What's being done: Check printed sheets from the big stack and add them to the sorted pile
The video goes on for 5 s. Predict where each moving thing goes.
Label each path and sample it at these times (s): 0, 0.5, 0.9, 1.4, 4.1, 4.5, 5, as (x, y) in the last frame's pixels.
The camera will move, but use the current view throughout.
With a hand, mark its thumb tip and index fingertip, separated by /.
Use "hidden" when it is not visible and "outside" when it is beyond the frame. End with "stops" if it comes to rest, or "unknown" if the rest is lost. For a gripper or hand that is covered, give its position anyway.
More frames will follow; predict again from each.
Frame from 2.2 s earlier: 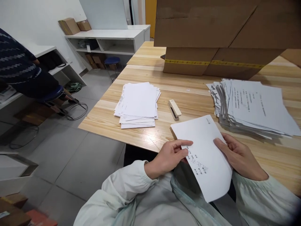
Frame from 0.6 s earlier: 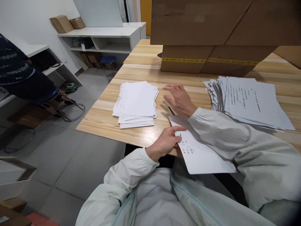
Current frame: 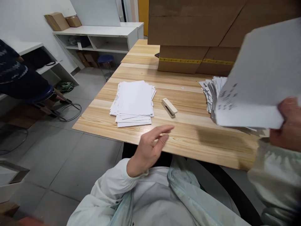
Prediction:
white paper sheets with handwritten cover: (216, 124) (244, 100) stops
white printed paper sheets: (135, 97) (135, 97) (135, 97) (133, 94) (159, 114) (156, 114) (187, 120)
left hand: (168, 134)/(174, 126) (147, 116)/(145, 112) (147, 112)/(146, 113) (130, 104)/(129, 106) (136, 110)/(142, 108) (137, 109)/(144, 107) (165, 124)/(174, 111)

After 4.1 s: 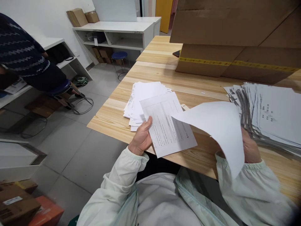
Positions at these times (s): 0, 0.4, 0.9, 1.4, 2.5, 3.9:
white printed paper sheets: (181, 124) (176, 124) (221, 138) (211, 134) (218, 147) (208, 160)
left hand: (153, 115)/(160, 113) (155, 116)/(162, 113) (203, 149)/(209, 130) (195, 141)/(196, 125) (203, 150)/(208, 139) (189, 146)/(197, 137)
right hand: (228, 124)/(216, 123) (198, 133)/(195, 132) (204, 138)/(207, 133) (203, 139)/(201, 132) (236, 139)/(233, 130) (173, 100)/(171, 103)

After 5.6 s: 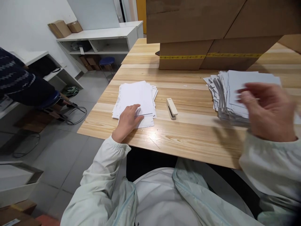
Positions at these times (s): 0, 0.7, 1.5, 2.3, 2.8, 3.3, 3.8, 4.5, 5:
white printed paper sheets: (136, 97) (135, 97) (135, 98) (145, 108) (172, 130) (166, 131) (170, 129) (192, 116) (201, 114)
left hand: (142, 116)/(141, 107) (133, 109)/(134, 110) (140, 114)/(140, 110) (110, 106)/(114, 99) (144, 120)/(156, 116) (140, 122)/(150, 117) (148, 124)/(159, 120) (170, 123)/(167, 120) (172, 125)/(163, 107)
right hand: (247, 92)/(235, 86) (153, 108)/(153, 105) (146, 107)/(147, 103) (152, 107)/(154, 106) (184, 128)/(182, 129) (197, 125)/(196, 132) (179, 132)/(186, 123) (183, 125)/(190, 117) (199, 125)/(200, 122)

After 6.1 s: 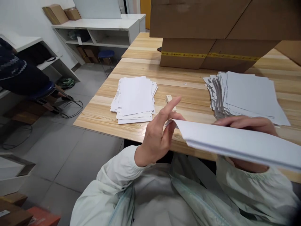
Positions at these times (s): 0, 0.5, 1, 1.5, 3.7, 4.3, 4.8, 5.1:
white printed paper sheets: (233, 141) (213, 119) (201, 152) (195, 137) (246, 95) stops
left hand: (179, 125)/(177, 101) (176, 119)/(178, 114) (183, 140)/(189, 138) (176, 127)/(181, 123) (144, 113)/(142, 105) (144, 111)/(141, 106) (132, 102)/(130, 88) (138, 104)/(139, 102)

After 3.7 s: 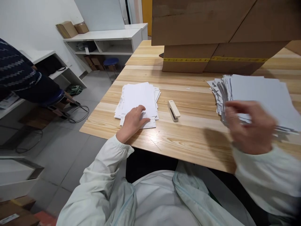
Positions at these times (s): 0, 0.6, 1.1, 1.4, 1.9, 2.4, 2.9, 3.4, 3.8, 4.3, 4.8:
white creased paper sheets: (139, 98) (136, 98) (136, 100) (137, 100) (132, 96) (137, 98) (129, 100) (136, 99) (147, 133) (166, 146) (158, 146)
left hand: (147, 119)/(145, 111) (147, 117)/(144, 112) (135, 109)/(133, 95) (141, 111)/(142, 108) (144, 102)/(141, 106) (139, 104)/(137, 107) (127, 102)/(127, 100) (134, 98)/(138, 105) (117, 124)/(132, 115) (136, 137)/(160, 130) (140, 133)/(152, 129)
right hand: (234, 112)/(228, 104) (157, 123)/(154, 119) (154, 117)/(151, 113) (152, 102)/(151, 98) (144, 107)/(140, 104) (146, 106)/(148, 98) (151, 111)/(146, 106) (144, 108)/(144, 107) (175, 143)/(172, 138) (186, 155)/(183, 148) unknown

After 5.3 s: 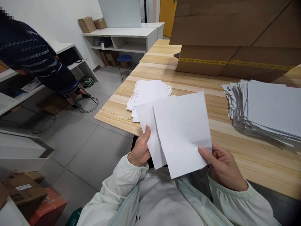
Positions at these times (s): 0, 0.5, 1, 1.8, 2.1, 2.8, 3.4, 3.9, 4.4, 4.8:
white creased paper sheets: (179, 133) (228, 133) (195, 125) (210, 156) (208, 143) (205, 152) (188, 136) (213, 123) (268, 95) (268, 95)
left hand: (149, 124)/(160, 122) (182, 137)/(187, 137) (181, 121)/(181, 121) (191, 149)/(196, 144) (188, 139)/(194, 133) (187, 134)/(191, 128) (174, 141)/(174, 135) (156, 106)/(159, 103) (153, 109)/(153, 104) (150, 102)/(151, 104)
right hand: (199, 148)/(195, 145) (211, 140)/(226, 125) (201, 129)/(203, 125) (221, 147)/(220, 158) (217, 133)/(216, 144) (174, 94)/(171, 93) (214, 119)/(207, 110) unknown

